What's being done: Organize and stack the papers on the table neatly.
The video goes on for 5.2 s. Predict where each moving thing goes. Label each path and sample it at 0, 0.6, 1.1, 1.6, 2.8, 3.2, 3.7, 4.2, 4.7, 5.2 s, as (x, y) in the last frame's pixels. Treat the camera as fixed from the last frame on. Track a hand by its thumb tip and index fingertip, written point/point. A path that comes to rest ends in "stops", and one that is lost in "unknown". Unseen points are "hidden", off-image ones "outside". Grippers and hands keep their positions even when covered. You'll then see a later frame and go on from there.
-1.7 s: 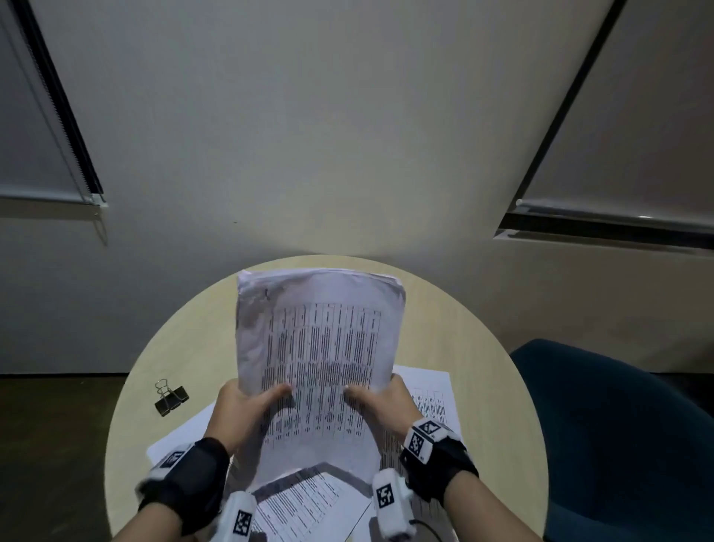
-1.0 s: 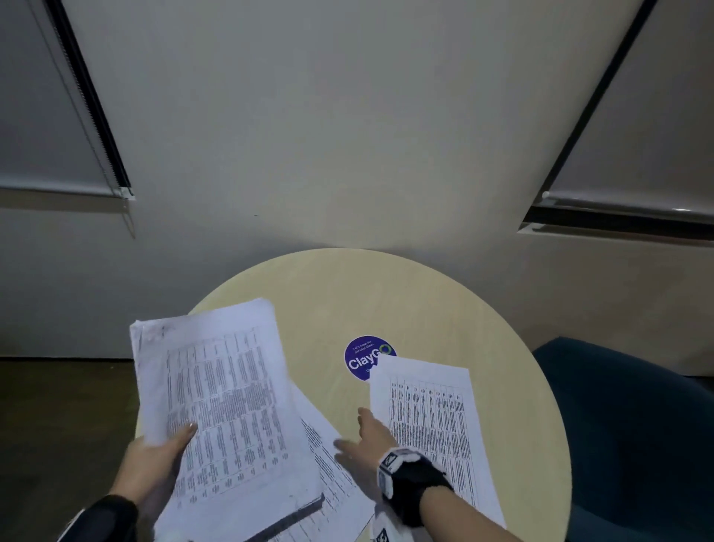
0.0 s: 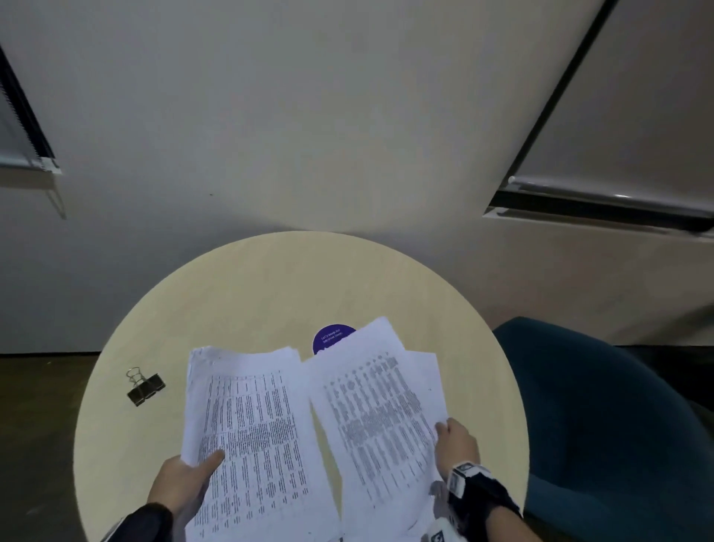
thick stack of printed papers: (254, 447) (248, 446) (251, 446) (210, 445) (264, 449) (263, 446) (260, 445) (269, 442) (278, 414) (292, 384)
few loose printed sheets: (374, 422) (392, 430) (436, 349) (289, 429) hidden hidden hidden hidden hidden hidden
few loose printed sheets: (427, 386) (427, 386) (427, 386) (427, 386) (427, 386) (388, 445) (399, 362) (280, 436) hidden hidden
left hand: (223, 455)/(208, 477) (220, 455)/(200, 480) (220, 455)/(199, 480) (224, 438)/(214, 465) (233, 459)/(217, 462) (230, 461)/(216, 462) (227, 455)/(211, 462) (224, 440)/(215, 460) (238, 409)/(225, 414) (213, 359)/(130, 316)
right hand: (444, 425)/(438, 439) (406, 472)/(447, 465) (451, 399)/(447, 405) (329, 441)/(346, 439) (397, 453)/(445, 451) (413, 468)/(421, 471) (438, 366)/(431, 374) (313, 441)/(330, 402) (346, 381)/(375, 328) (369, 380)/(378, 395)

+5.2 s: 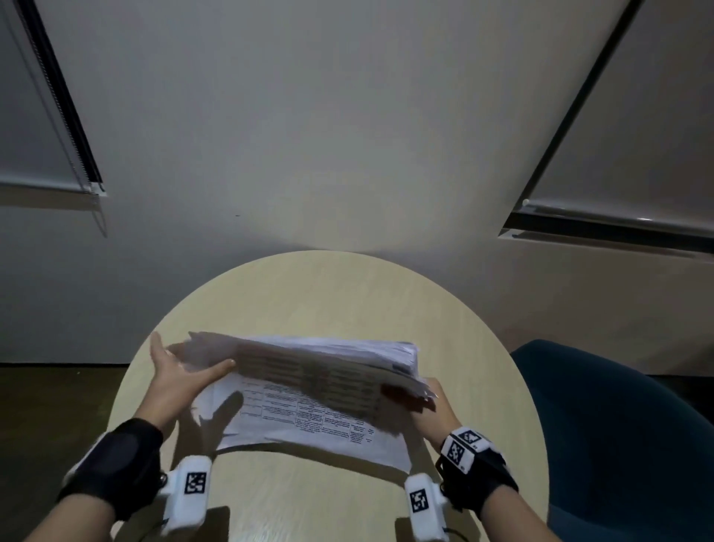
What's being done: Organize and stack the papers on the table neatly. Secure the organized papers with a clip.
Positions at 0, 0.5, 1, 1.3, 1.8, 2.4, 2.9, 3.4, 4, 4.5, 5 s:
thick stack of printed papers: (309, 393) (319, 432) (325, 432) (325, 427) (312, 473) (334, 374) (332, 401) (337, 376) (336, 383) (340, 390) (337, 461)
left hand: (237, 366)/(163, 324) (239, 398)/(237, 379) (251, 396)/(248, 388) (268, 406)/(258, 396) (262, 441)/(243, 453) (272, 379)/(267, 363) (277, 410)/(268, 386) (316, 345)/(300, 354) (314, 380)/(303, 355) (310, 383)/(298, 389) (313, 443)/(289, 456)
right hand: (383, 392)/(392, 408) (402, 445)/(399, 436) (406, 420)/(393, 411) (403, 421)/(408, 398) (380, 434)/(398, 435) (410, 388)/(408, 374) (391, 418)/(395, 388) (372, 361)/(377, 314) (370, 375)/(387, 370) (367, 375)/(390, 389) (362, 446)/(390, 435)

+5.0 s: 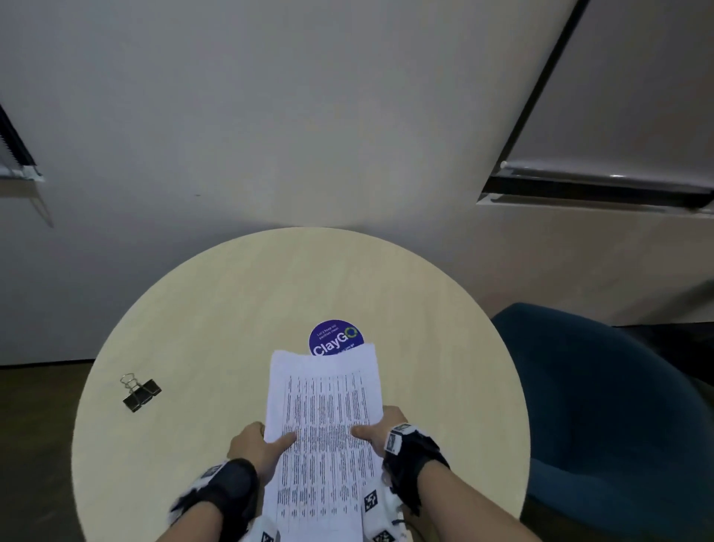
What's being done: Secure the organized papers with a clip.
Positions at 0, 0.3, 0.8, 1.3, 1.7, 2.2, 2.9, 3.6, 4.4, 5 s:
thick stack of printed papers: (324, 441) (324, 456) (324, 456) (324, 456) (324, 456) (324, 456) (324, 456) (335, 453) stops
black binder clip: (141, 393) (141, 393) (141, 393) (152, 385) (222, 362) (327, 388) (353, 397) (358, 350) (348, 347) (348, 355)
left hand: (296, 429)/(272, 443) (255, 436)/(243, 447) (138, 396)/(103, 376) (139, 395)/(143, 396) (219, 353)/(216, 361) (327, 387)/(323, 367) (334, 389)/(320, 350) (328, 361)/(319, 362) stops
right hand: (346, 426)/(375, 411) (375, 429)/(381, 426) (342, 410)/(330, 383) (337, 422)/(326, 392) (301, 408)/(310, 370) (321, 387)/(328, 367) (341, 399)/(354, 398) (354, 362)/(367, 349) (349, 355)/(354, 337) (348, 360)/(350, 342)

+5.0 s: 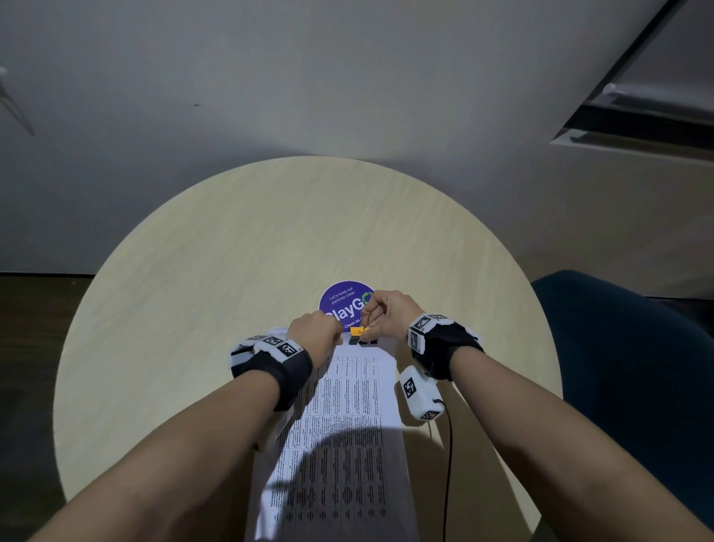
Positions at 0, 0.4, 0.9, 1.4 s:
left hand: (336, 337)/(333, 336) (334, 331)/(329, 333) (338, 332)/(331, 333) (267, 368)/(252, 354)
right hand: (362, 340)/(367, 318) (350, 328)/(359, 316) (353, 325)/(359, 315) (381, 375)/(397, 404)

